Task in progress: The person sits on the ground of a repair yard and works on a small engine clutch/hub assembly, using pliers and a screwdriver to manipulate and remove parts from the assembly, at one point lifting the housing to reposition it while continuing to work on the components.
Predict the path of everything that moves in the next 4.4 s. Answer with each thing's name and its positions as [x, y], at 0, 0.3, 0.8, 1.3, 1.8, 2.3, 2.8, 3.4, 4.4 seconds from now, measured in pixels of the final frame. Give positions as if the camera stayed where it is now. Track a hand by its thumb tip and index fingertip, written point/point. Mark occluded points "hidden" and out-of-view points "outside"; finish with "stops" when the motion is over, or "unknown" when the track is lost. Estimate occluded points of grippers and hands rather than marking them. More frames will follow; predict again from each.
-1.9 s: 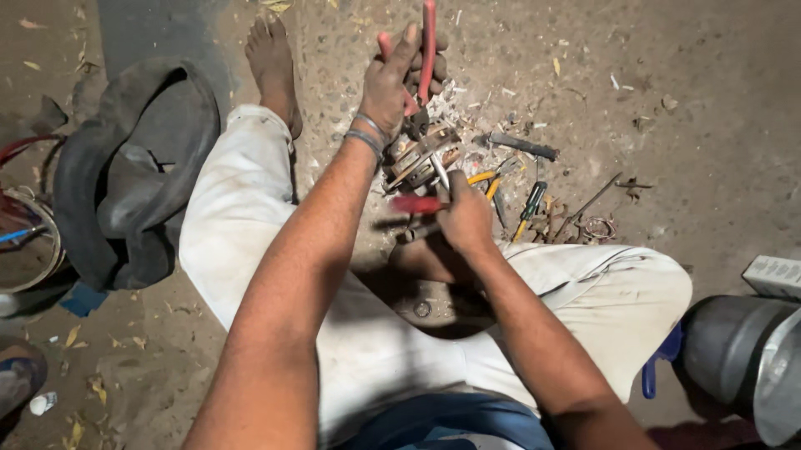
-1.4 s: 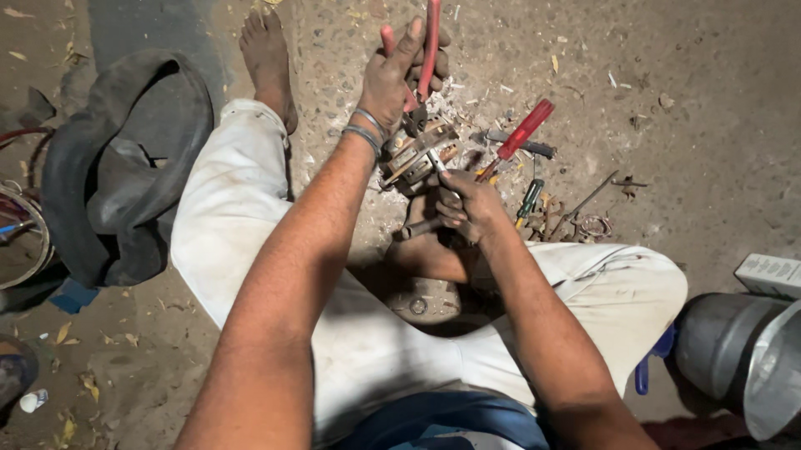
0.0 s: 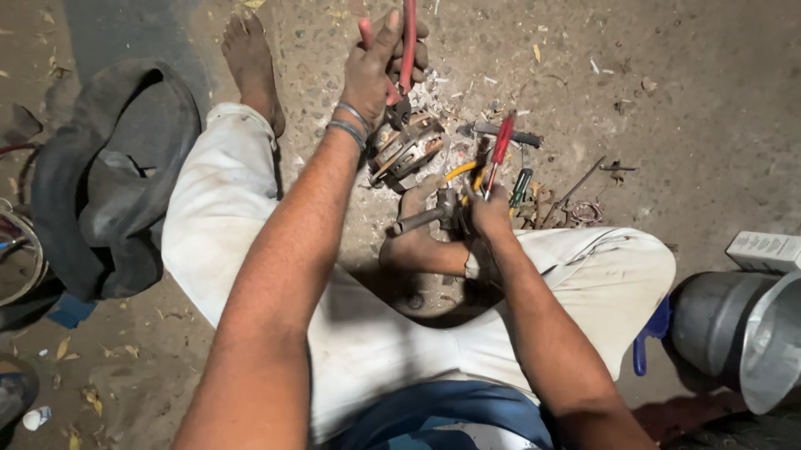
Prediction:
red-handled screwdriver: [498, 154] [516, 142] [492, 118] stops
silver tubular socket spanner: [481, 190] [499, 184] [454, 169] [435, 162] [427, 165] stops
left hand: [390, 17]/[420, 34] [391, 18]/[420, 34] [386, 16]/[416, 31] [384, 16]/[416, 31] [384, 17]/[416, 31] [383, 24]/[414, 33] [384, 26]/[409, 42] [378, 31]/[405, 44] [368, 27]/[397, 38]
right hand: [467, 186]/[474, 183] [497, 188]/[491, 182] [476, 175]/[465, 167] [453, 169]/[435, 178] [433, 173]/[422, 185] [435, 172]/[424, 181] [428, 182]/[434, 180] [432, 170]/[421, 181] [428, 162]/[419, 181]

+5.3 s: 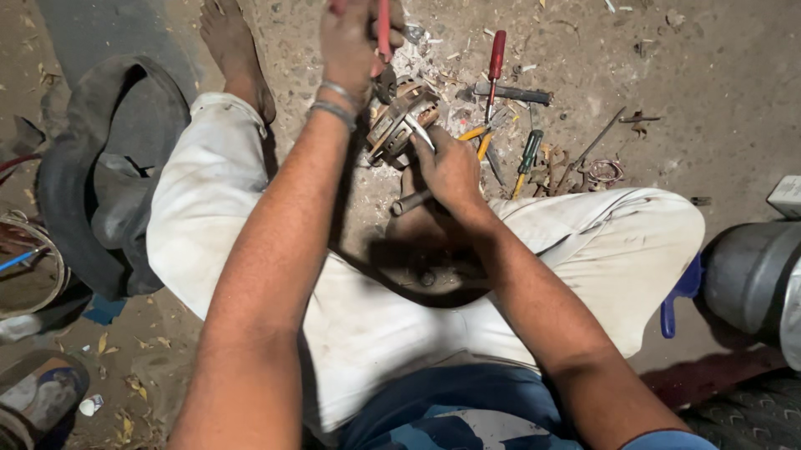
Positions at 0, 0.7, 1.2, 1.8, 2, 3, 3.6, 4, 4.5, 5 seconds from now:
red-handled combination pliers: [379, 45] [382, 33] [370, 27] [418, 114] [464, 178] [459, 169] [472, 164] [466, 165] [466, 164] [503, 176]
silver tubular socket spanner: [422, 136] [423, 140] [436, 145] [469, 141] [481, 137] [333, 25] [352, 53] [359, 59] [361, 59] [364, 55]
left hand: outside/[387, 4] outside/[416, 18] outside [436, 123]/[422, 116] [483, 193]/[461, 189] [351, 25]/outside [353, 26]/outside [352, 23]/outside [360, 34]/outside [366, 34]/outside
right hand: [415, 138]/[426, 142] [417, 145]/[423, 150] [434, 154]/[444, 141] [461, 146]/[461, 150] [474, 138]/[468, 146] [449, 194]/[450, 209] [461, 187]/[462, 199] [457, 189]/[458, 202] [458, 192]/[454, 203] [525, 165]/[494, 178]

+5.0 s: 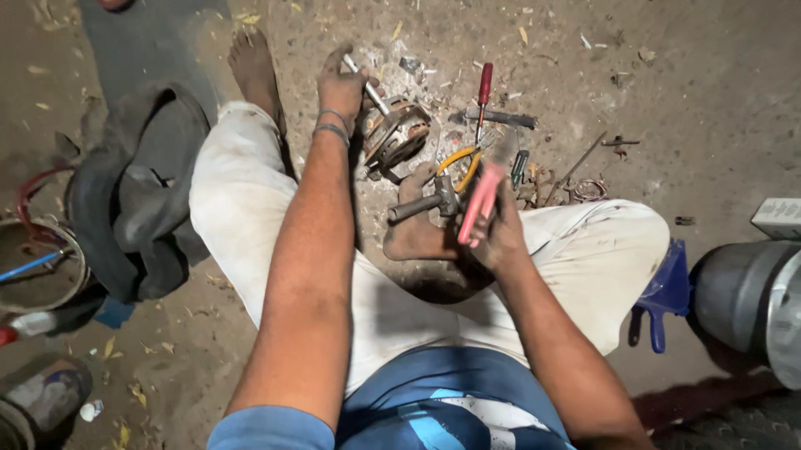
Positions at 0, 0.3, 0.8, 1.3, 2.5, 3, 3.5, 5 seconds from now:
red-handled combination pliers: [487, 188] [440, 184] [428, 182] [429, 179] [434, 165] stops
right hand: [505, 178]/[479, 190] [443, 210]/[446, 209] [436, 217]/[414, 186] [442, 210]/[432, 191] [453, 200]/[448, 171] [452, 202]/[451, 175] [451, 203]/[451, 179] [449, 202]/[448, 172]

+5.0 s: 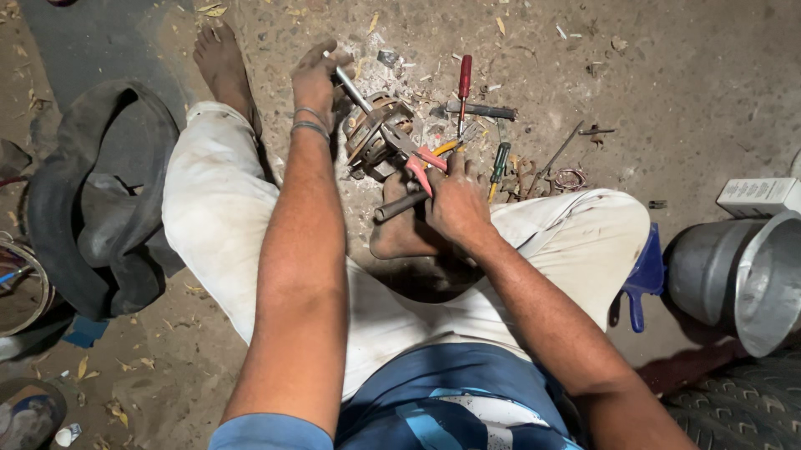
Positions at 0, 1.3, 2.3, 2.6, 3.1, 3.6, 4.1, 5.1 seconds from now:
red-handled combination pliers: [417, 157] [414, 159] [414, 158] [414, 159] [413, 160] [413, 159] [412, 159] [442, 186]
silver tubular socket spanner: [349, 85] [347, 83] [343, 88] [345, 87] [343, 90] [344, 87] [343, 88] [320, 83]
left hand: [338, 53]/[335, 37] [340, 52]/[337, 34] [338, 59]/[333, 44] [334, 58]/[333, 37] [330, 65]/[331, 45] [330, 64]/[330, 44] [334, 58]/[331, 42] [316, 54]/[314, 46]
right hand: [435, 198]/[433, 168] [433, 196]/[430, 170] [435, 196]/[429, 173] [432, 197]/[431, 174] [432, 199]/[429, 172] [432, 200]/[429, 171] [432, 198]/[428, 170] [452, 223]/[446, 191]

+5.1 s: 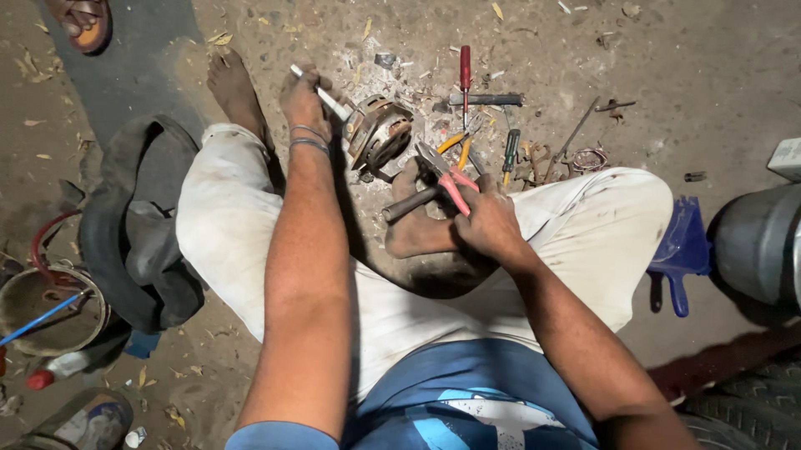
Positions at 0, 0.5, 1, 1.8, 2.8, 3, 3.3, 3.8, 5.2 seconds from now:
red-handled combination pliers: [449, 180] [443, 178] [444, 163] [457, 170] [452, 189] stops
silver tubular socket spanner: [320, 93] [340, 92] [346, 91] [359, 107] [419, 128] [417, 132] [428, 138] [428, 144] [450, 147]
left hand: [313, 64]/[311, 57] [366, 96]/[353, 98] [358, 60]/[357, 72] [376, 86]/[377, 97] [428, 140]/[430, 134] [426, 142]/[431, 137] [444, 152]/[433, 143] [440, 156]/[431, 146] [460, 158]/[451, 148]
right hand: [463, 216]/[454, 184] [458, 215]/[446, 182] [453, 200]/[439, 157] [452, 184]/[445, 184] [443, 160]/[436, 153] [443, 154]/[440, 151] [455, 150]/[454, 151] [452, 153]/[454, 152] [460, 143]/[452, 166]

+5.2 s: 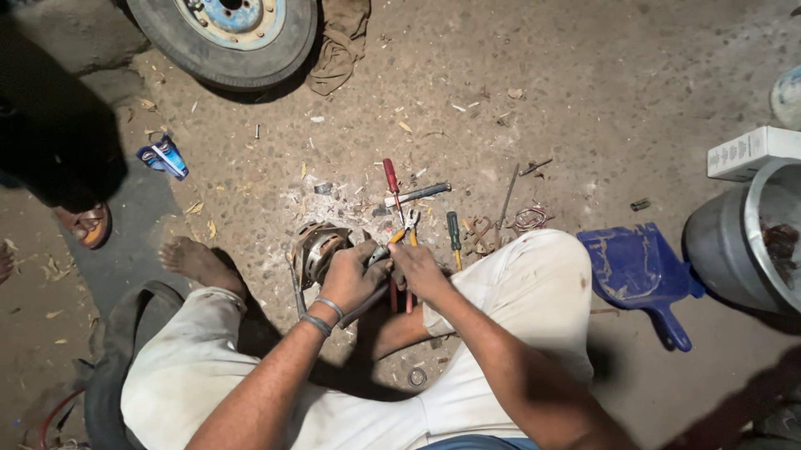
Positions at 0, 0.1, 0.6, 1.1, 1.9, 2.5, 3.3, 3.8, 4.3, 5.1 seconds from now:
silver tubular socket spanner: [376, 256] [376, 255] [376, 254] [377, 256] [378, 253] [317, 211] [360, 237] [383, 250] [372, 242] [343, 220]
round metal hub housing assembly: [322, 252] [322, 252] [322, 252] [322, 252] [322, 252] [322, 252] [325, 254] [334, 251] [405, 234] hidden
left hand: [386, 263]/[378, 256] [386, 263]/[378, 254] [383, 263]/[377, 254] [388, 263]/[379, 258] [391, 257]/[386, 251] [336, 206]/[330, 208] [339, 244]/[307, 225] [336, 239]/[326, 237] [431, 284]/[423, 266] [284, 196]/[273, 205]
right hand: [392, 247]/[394, 267] [392, 253]/[390, 264] [396, 247]/[391, 266] [395, 244]/[394, 265] [395, 255]/[394, 271] [414, 251]/[423, 248] [415, 249]/[424, 234] [405, 262]/[409, 258] [459, 217]/[426, 212] [657, 56]/[654, 37]

